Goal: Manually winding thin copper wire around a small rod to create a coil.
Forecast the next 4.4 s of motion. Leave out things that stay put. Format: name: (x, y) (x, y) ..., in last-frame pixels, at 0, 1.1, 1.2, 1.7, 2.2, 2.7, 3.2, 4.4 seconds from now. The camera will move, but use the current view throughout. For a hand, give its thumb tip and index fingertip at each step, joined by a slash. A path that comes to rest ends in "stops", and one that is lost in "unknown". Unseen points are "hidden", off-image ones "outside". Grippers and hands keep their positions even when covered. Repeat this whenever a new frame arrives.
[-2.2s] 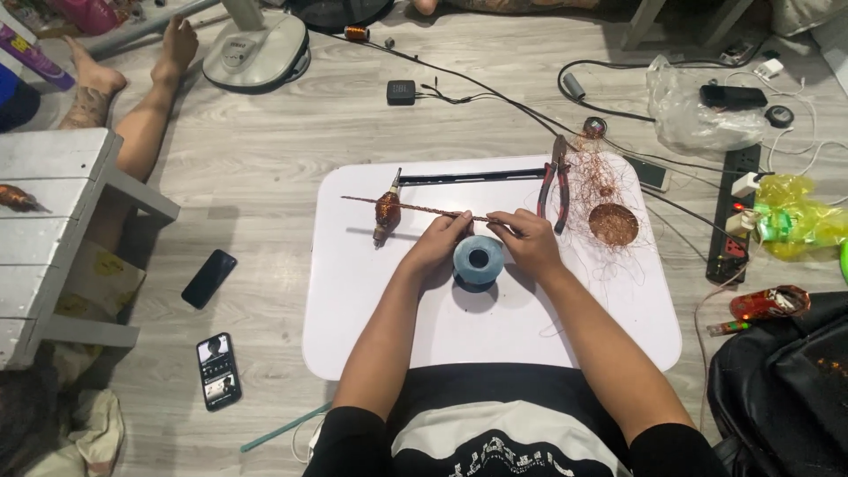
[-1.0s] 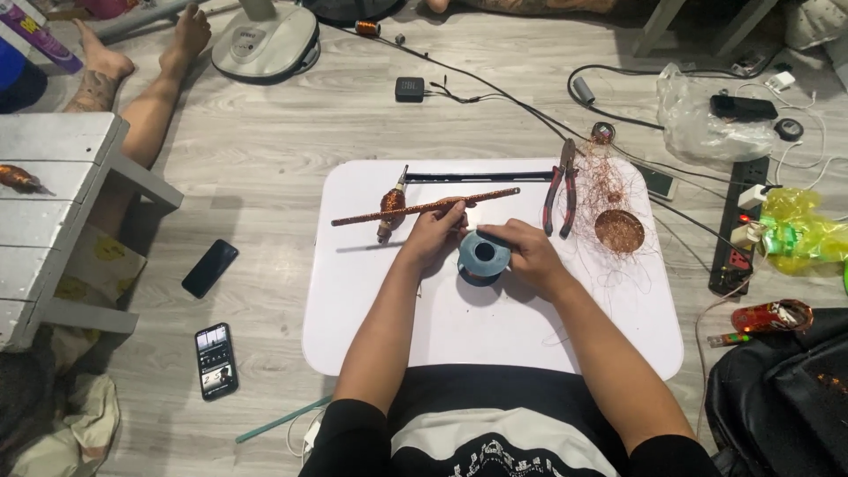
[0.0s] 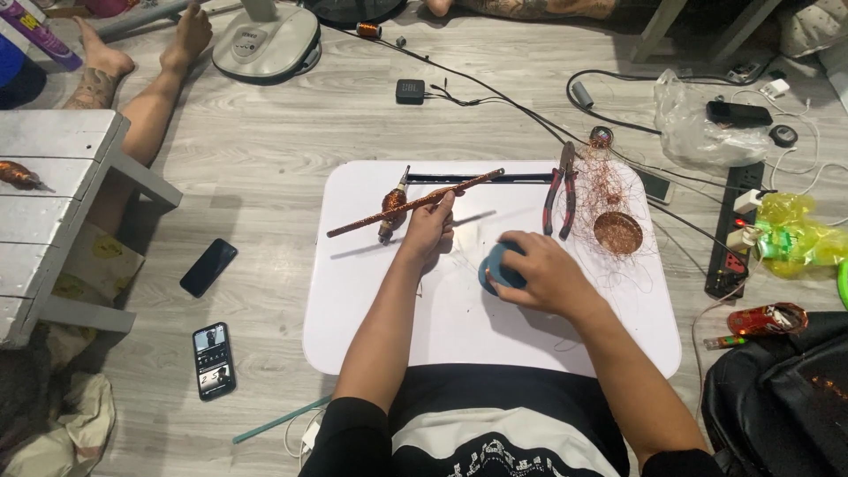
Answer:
thin rod wrapped in copper wire: (417, 203) (428, 208) (434, 209) (440, 208) (452, 193) (453, 195) (448, 194) (451, 203)
blue wire spool: (505, 268) (522, 286) stops
left hand: (448, 197)/(452, 210) (469, 210)/(454, 232) (472, 217)/(469, 229) (482, 221)/(478, 237) (471, 216)/(484, 218) (470, 208)/(475, 217) (464, 205)/(472, 218) (466, 209)/(476, 224)
right hand: (494, 285)/(508, 270) (535, 214)/(541, 223) (510, 207)/(516, 208) (505, 214)/(512, 241) (518, 214)/(512, 214) (510, 222)/(509, 218) stops

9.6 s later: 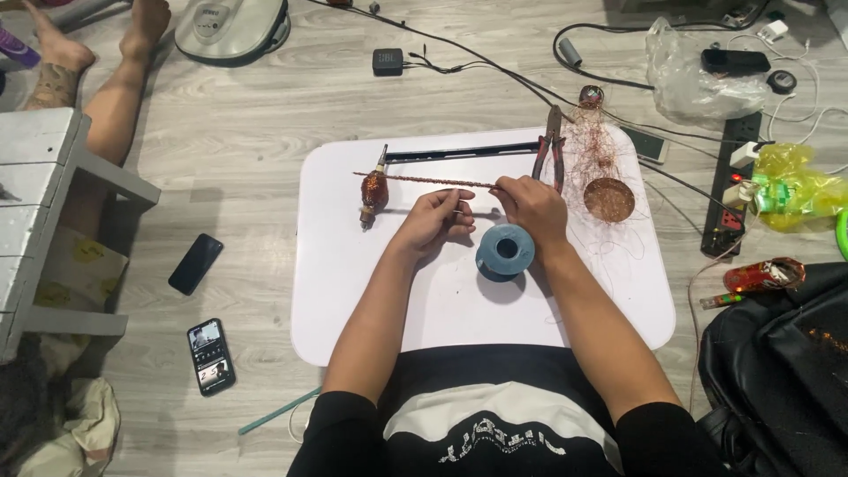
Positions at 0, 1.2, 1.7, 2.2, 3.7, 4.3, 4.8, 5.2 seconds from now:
blue wire spool: (505, 252) (505, 252) (505, 252) (505, 252) (505, 252) (505, 252) (462, 253) (476, 242)
left hand: (455, 190)/(470, 198) (444, 179)/(456, 196) (452, 183)/(461, 200) (453, 183)/(465, 202) (454, 184)/(466, 204) (429, 177)/(447, 191) (424, 174)/(436, 195) (446, 179)/(444, 211)
right hand: (494, 189)/(499, 185) (489, 192)/(490, 190) (491, 194)/(493, 191) (492, 194)/(496, 193) (487, 193)/(488, 181) (478, 213)/(469, 193) (484, 233)/(473, 235) (495, 188)/(494, 179)

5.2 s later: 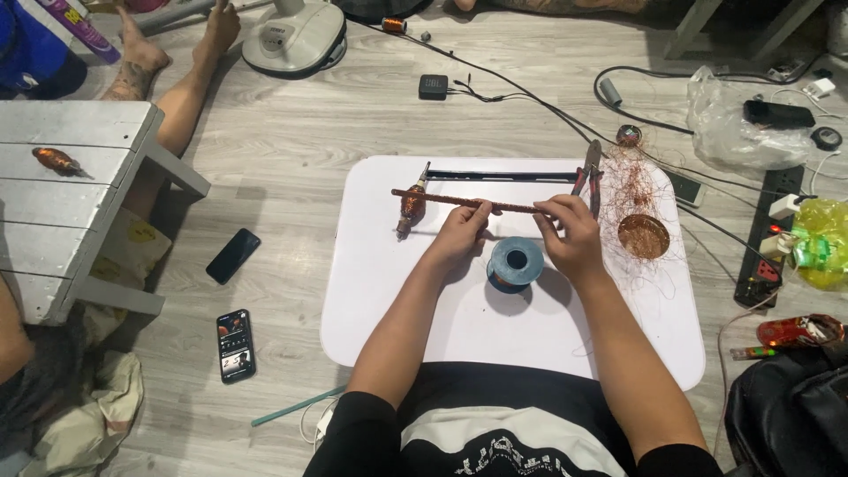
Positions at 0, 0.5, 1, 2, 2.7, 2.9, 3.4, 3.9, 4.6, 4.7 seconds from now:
left hand: (490, 196)/(484, 227) (496, 203)/(496, 225) (496, 204)/(500, 222) (499, 209)/(506, 220) (500, 204)/(501, 228) (497, 208)/(502, 224) (502, 208)/(501, 224) (505, 215)/(504, 225) stops
right hand: (534, 211)/(534, 202) (529, 220)/(531, 221) (527, 222)/(532, 215) (522, 222)/(526, 221) (523, 220)/(523, 219) (521, 225)/(522, 218) (523, 230)/(521, 217) stops

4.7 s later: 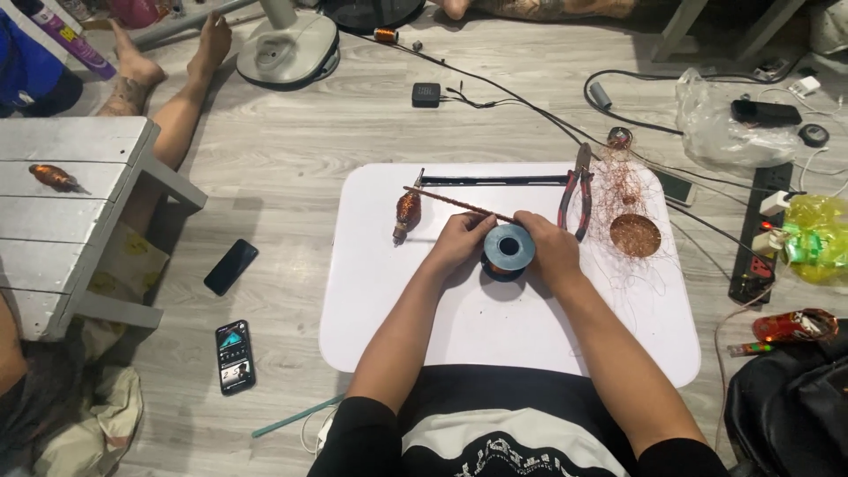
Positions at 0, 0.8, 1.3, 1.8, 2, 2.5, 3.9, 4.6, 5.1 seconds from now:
blue wire spool: (507, 250) (504, 247) (508, 259) (516, 268) stops
left hand: (504, 216)/(503, 227) (481, 203)/(485, 223) (473, 201)/(477, 219) (471, 198)/(473, 219) (478, 204)/(476, 226) (493, 213)/(489, 235) (484, 207)/(489, 221) stops
right hand: (521, 235)/(516, 222) (509, 233)/(509, 215) (537, 217)/(521, 216) (539, 212)/(523, 222) (535, 212)/(535, 211) (530, 219)/(533, 227) (519, 227)/(527, 231) (516, 225)/(527, 226) (524, 225)/(527, 219)

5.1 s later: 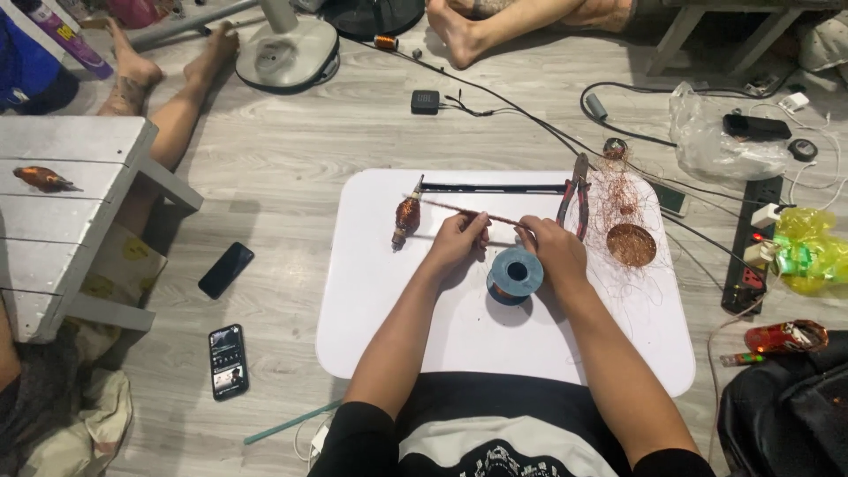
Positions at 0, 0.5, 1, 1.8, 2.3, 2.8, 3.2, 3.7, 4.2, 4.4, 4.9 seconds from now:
left hand: (485, 214)/(488, 229) (483, 214)/(489, 224) (483, 215)/(490, 213) (479, 211)/(488, 212) (479, 212)/(483, 207) (482, 219)/(485, 207) (479, 208)/(489, 211) (476, 209)/(490, 211) (476, 210)/(476, 214) stops

